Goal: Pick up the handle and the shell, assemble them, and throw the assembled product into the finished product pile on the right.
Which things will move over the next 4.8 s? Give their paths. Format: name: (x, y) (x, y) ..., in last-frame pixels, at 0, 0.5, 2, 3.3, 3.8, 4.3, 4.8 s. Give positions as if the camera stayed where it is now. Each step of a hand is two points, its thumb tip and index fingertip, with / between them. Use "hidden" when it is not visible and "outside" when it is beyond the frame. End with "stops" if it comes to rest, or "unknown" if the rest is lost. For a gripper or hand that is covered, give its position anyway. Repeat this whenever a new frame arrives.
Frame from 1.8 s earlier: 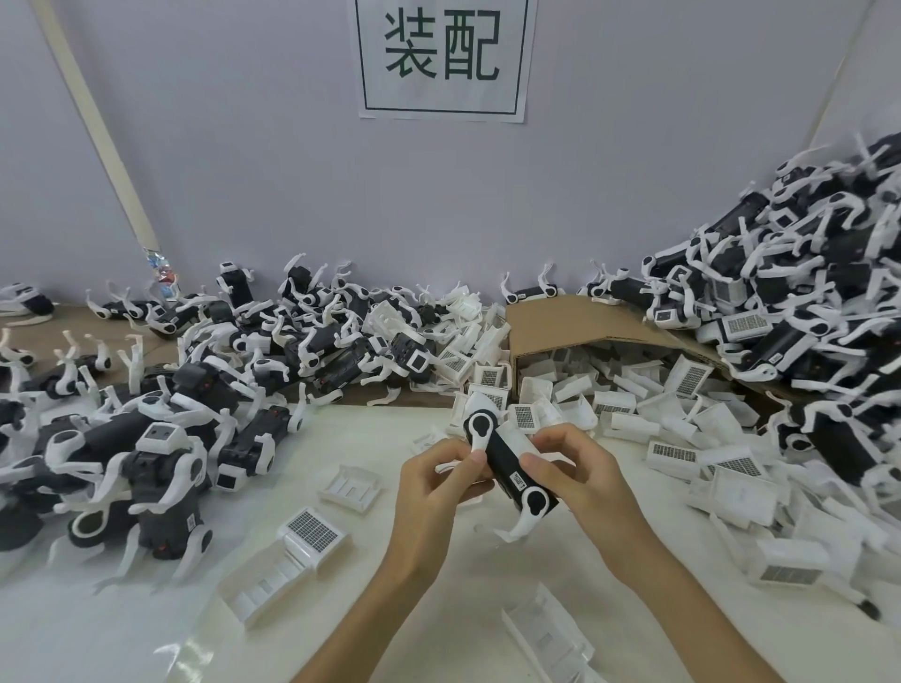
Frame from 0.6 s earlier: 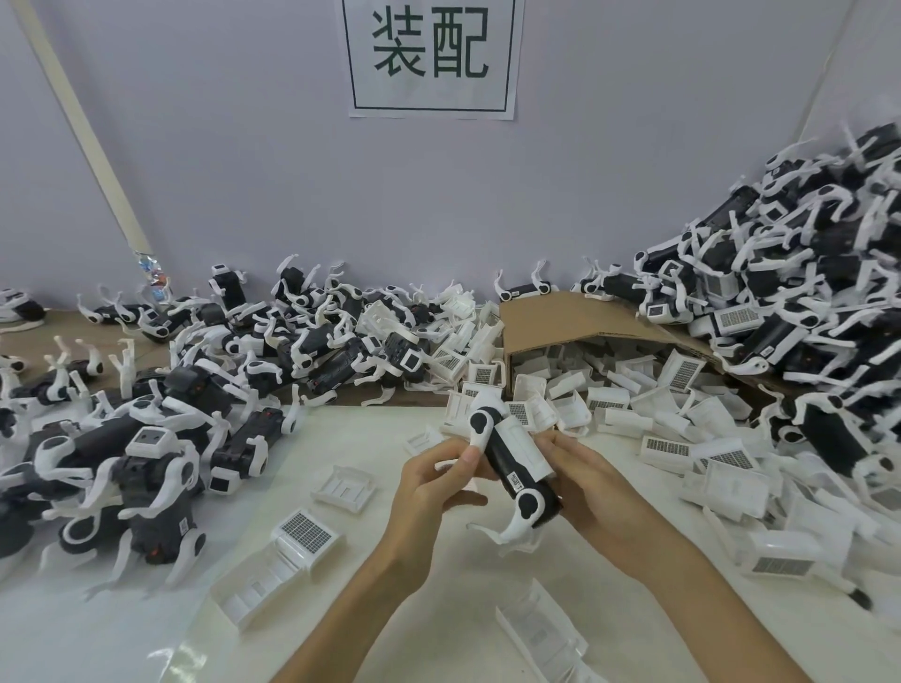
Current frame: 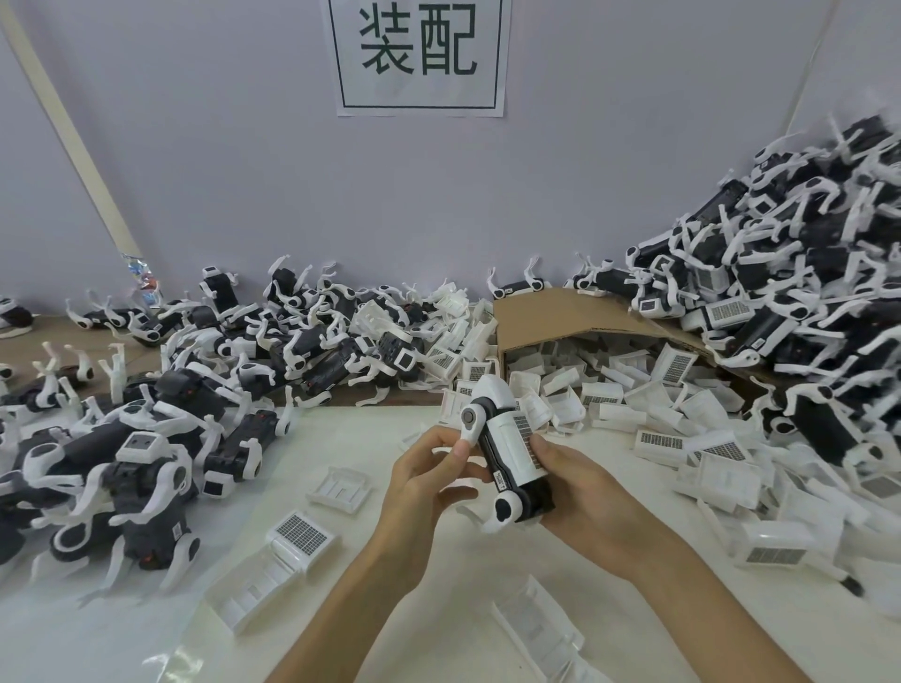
black and white robot dog body (handle): (505, 453) (502, 448) (478, 458) (512, 462) (518, 470) (533, 446) (515, 435)
white shell with grille: (515, 445) (508, 447) (483, 465) (515, 474) (508, 495) (543, 457) (526, 450)
left hand: (475, 445)/(478, 458) (475, 438)/(465, 428) (481, 437)/(476, 433) (524, 500)/(489, 407) (513, 517)/(519, 425) (505, 445)/(452, 407) (492, 447)/(474, 430)
right hand: (528, 426)/(482, 427) (518, 436)/(493, 425) (492, 456)/(477, 413) (519, 435)/(497, 447) (496, 468)/(508, 441) (549, 424)/(535, 427) (559, 409)/(513, 421)

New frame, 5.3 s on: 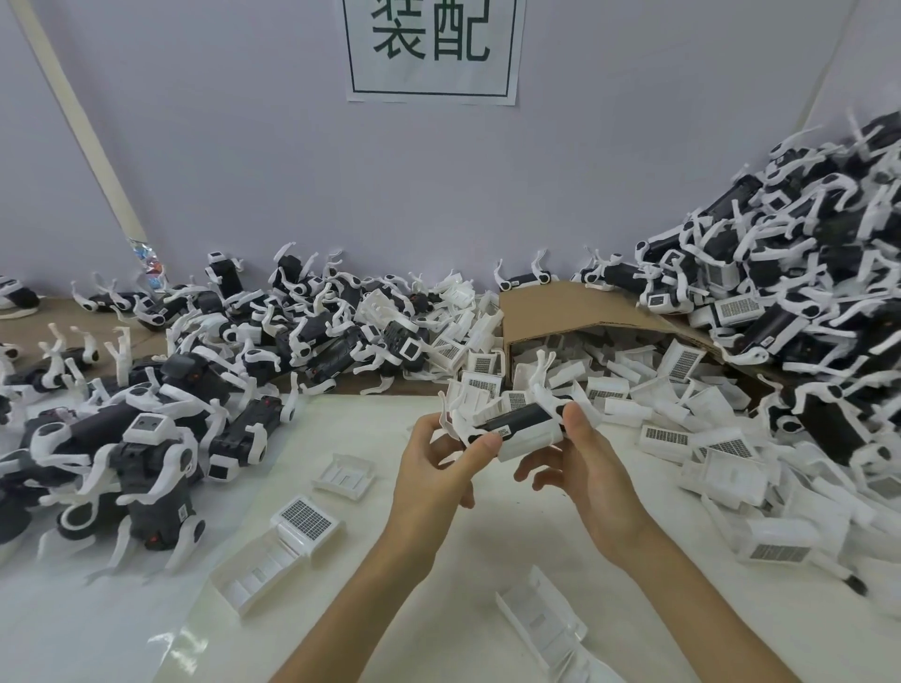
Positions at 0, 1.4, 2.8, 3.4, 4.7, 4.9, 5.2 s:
black and white robot dog body (handle): (520, 424) (500, 425) hidden hidden hidden hidden hidden
white shell with grille: (529, 439) (510, 435) hidden hidden hidden hidden hidden
black and white robot dog body (handle): hidden hidden hidden hidden (473, 442) (461, 451) (459, 457)
left hand: (496, 437)/(474, 423) (504, 469)/(493, 448) (428, 423)/(437, 425) (399, 423)/(393, 397) (461, 385)/(466, 389) (445, 435)/(431, 395) (439, 432)/(411, 436)
right hand: (564, 397)/(511, 417) (535, 430)/(534, 418) (670, 254)/(671, 243) (497, 488)/(494, 455) (517, 487)/(514, 459) (522, 476)/(530, 431) (522, 468)/(521, 469)

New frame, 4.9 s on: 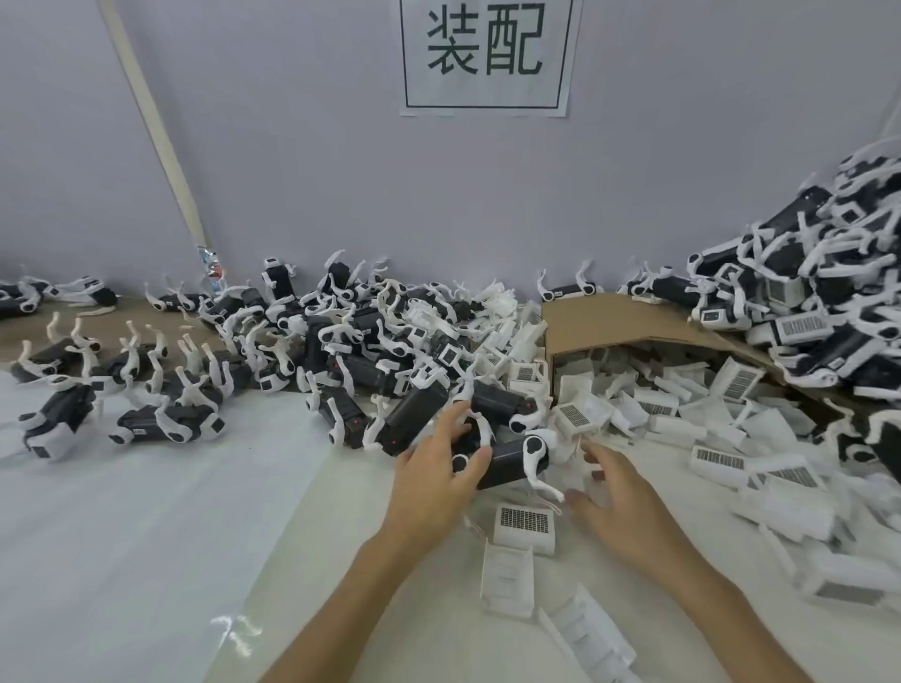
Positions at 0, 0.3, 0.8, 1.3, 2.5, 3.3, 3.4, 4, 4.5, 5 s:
black and white robot dog body (handle): (504, 460) (502, 467) (497, 442) (462, 409) (536, 468) (519, 445) (530, 445) (589, 435) (598, 439) (542, 454)
white shell with grille: (524, 527) (524, 527) (526, 524) (550, 473) (535, 455) (535, 434) (549, 439) (605, 432) (621, 430) (557, 458)
left hand: (489, 444)/(475, 404) (482, 440)/(454, 443) (488, 435)/(446, 458) (481, 426)/(437, 390) (544, 476)/(516, 413) (509, 457)/(492, 419) (533, 475)/(521, 432) (504, 444)/(505, 413) (547, 467)/(560, 463) (545, 455)/(555, 446)
right hand: (565, 490)/(573, 444) (566, 482)/(566, 483) (520, 542)/(516, 507) (574, 465)/(547, 466) (549, 473)/(536, 441) (559, 438)/(508, 454) (560, 435)/(509, 435) (606, 423)/(556, 418) (612, 418)/(551, 423) (560, 440)/(555, 433)

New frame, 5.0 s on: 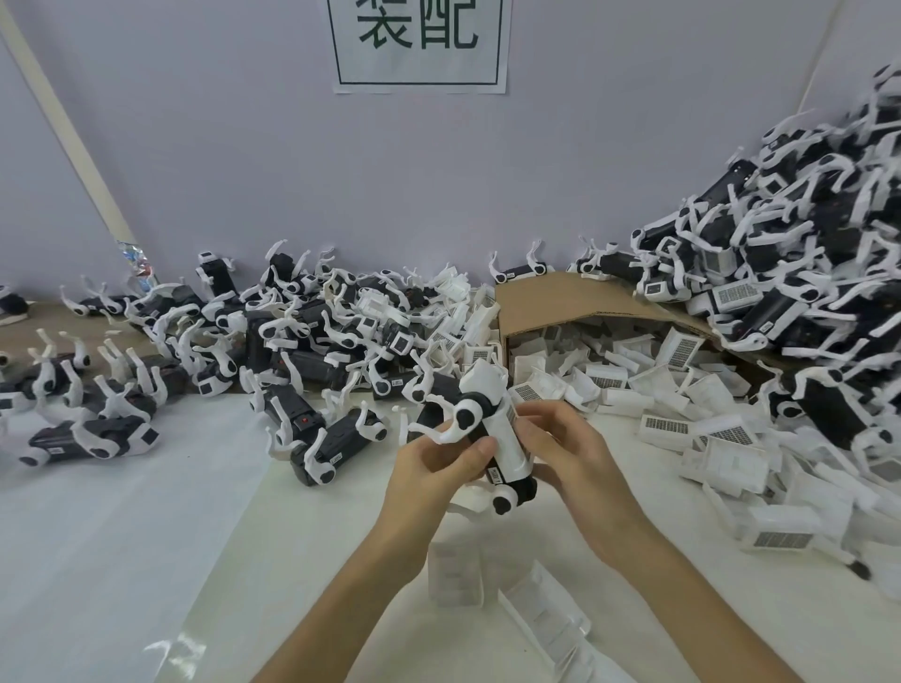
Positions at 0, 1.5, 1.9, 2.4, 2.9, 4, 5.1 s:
black and white robot dog body (handle): (493, 437) (487, 444) (497, 463) (503, 455) (443, 417) (468, 443) (466, 442)
white shell with grille: (508, 439) (507, 438) (518, 462) (520, 459) (570, 410) (490, 419) (474, 434)
left hand: (495, 438)/(506, 427) (489, 448)/(495, 442) (507, 481)/(516, 453) (510, 466)/(515, 446) (446, 420)/(459, 421) (465, 416)/(494, 445) (467, 418)/(486, 424)
right hand: (509, 421)/(507, 414) (488, 466)/(493, 425) (496, 465)/(497, 423) (496, 472)/(497, 424) (571, 393)/(563, 379) (518, 452)/(494, 409) (503, 450)/(486, 400)

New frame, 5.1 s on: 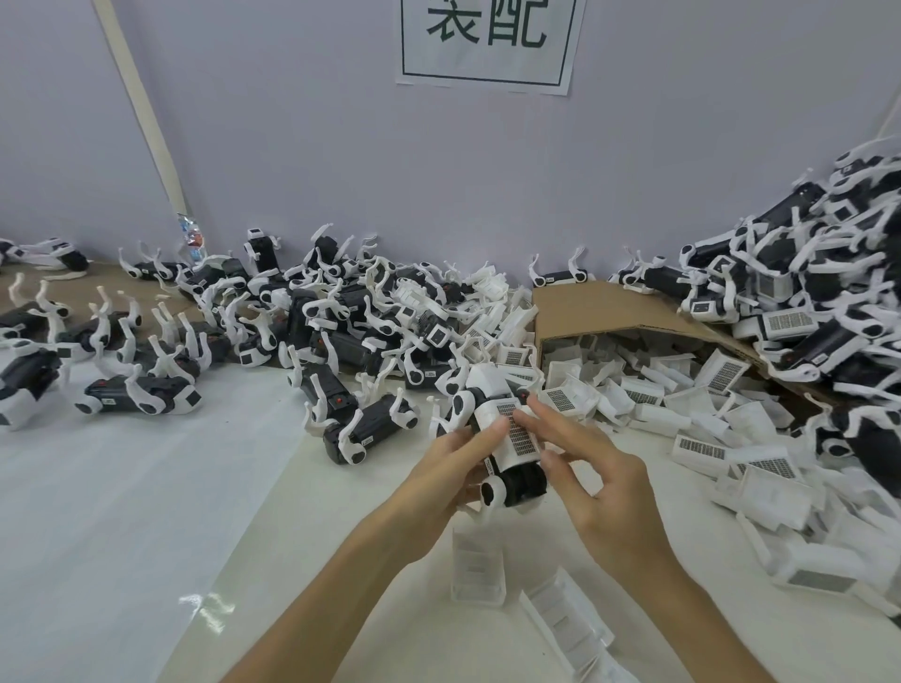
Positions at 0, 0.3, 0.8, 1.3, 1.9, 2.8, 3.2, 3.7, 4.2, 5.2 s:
black and white robot dog body (handle): (501, 439) (496, 444) (498, 444) (492, 425) (511, 448) (512, 456) (533, 406) (527, 443) (545, 443) hidden
white shell with grille: (511, 432) (500, 446) (503, 445) (489, 451) (499, 473) (496, 477) (546, 417) (530, 442) (552, 441) hidden
left hand: (506, 415)/(521, 424) (527, 451)/(534, 431) (527, 445)/(539, 440) (518, 447)/(501, 432) (517, 472)/(511, 432) (524, 491)/(507, 444) (520, 420)/(469, 378) (473, 405)/(477, 402) (442, 421)/(460, 420) (381, 430)/(397, 414)
right hand: (539, 452)/(528, 400) (518, 467)/(546, 385) (509, 465)/(502, 430) (531, 463)/(542, 409) (540, 443)/(543, 462) (512, 482)/(514, 430) (568, 433)/(564, 417) (551, 455)/(535, 429) (573, 434)/(555, 431) (544, 481)/(554, 428)

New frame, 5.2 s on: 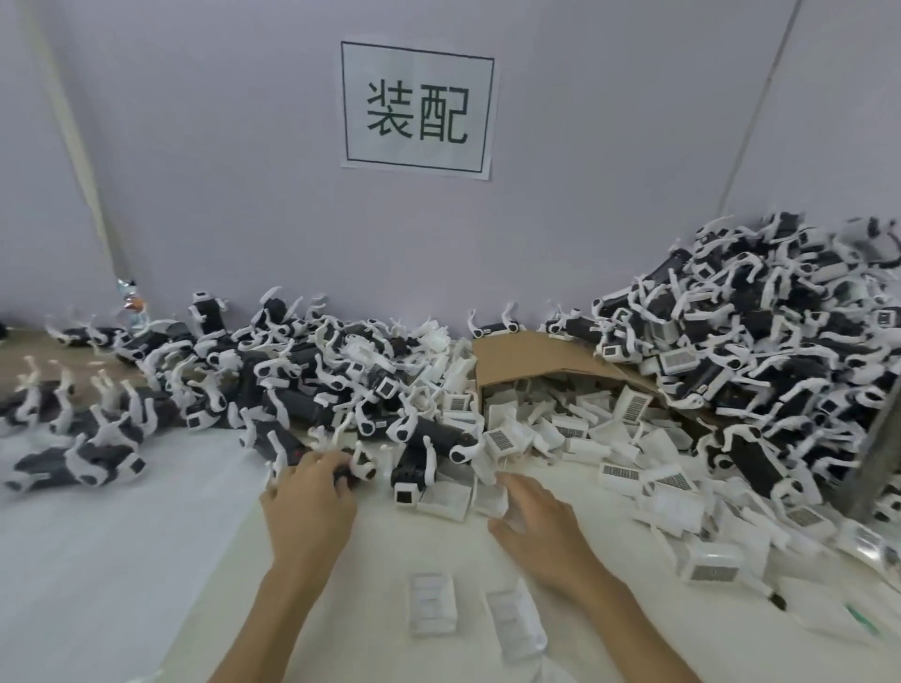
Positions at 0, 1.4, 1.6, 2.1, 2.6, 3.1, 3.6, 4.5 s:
black and white robot dog body (handle): (327, 472) (392, 440) (392, 442) (422, 463) (455, 492) stops
white shell with grille: (490, 497) (517, 490) (525, 495) (516, 491) (513, 471) (487, 472) (497, 468) (477, 470)
left hand: (336, 478)/(351, 463) (381, 443)/(394, 438) (383, 441)/(403, 445) (411, 449)/(433, 455) (465, 492)/(466, 497) (462, 488)/(461, 477) (462, 484)/(455, 488) (459, 479)/(466, 493)
right hand: (489, 513)/(495, 464) (528, 510)/(507, 472) (530, 508)/(510, 475) (510, 499)/(506, 471) (520, 467)/(527, 448) (499, 484)/(483, 465) (502, 488)/(504, 455) (499, 510)/(479, 476)

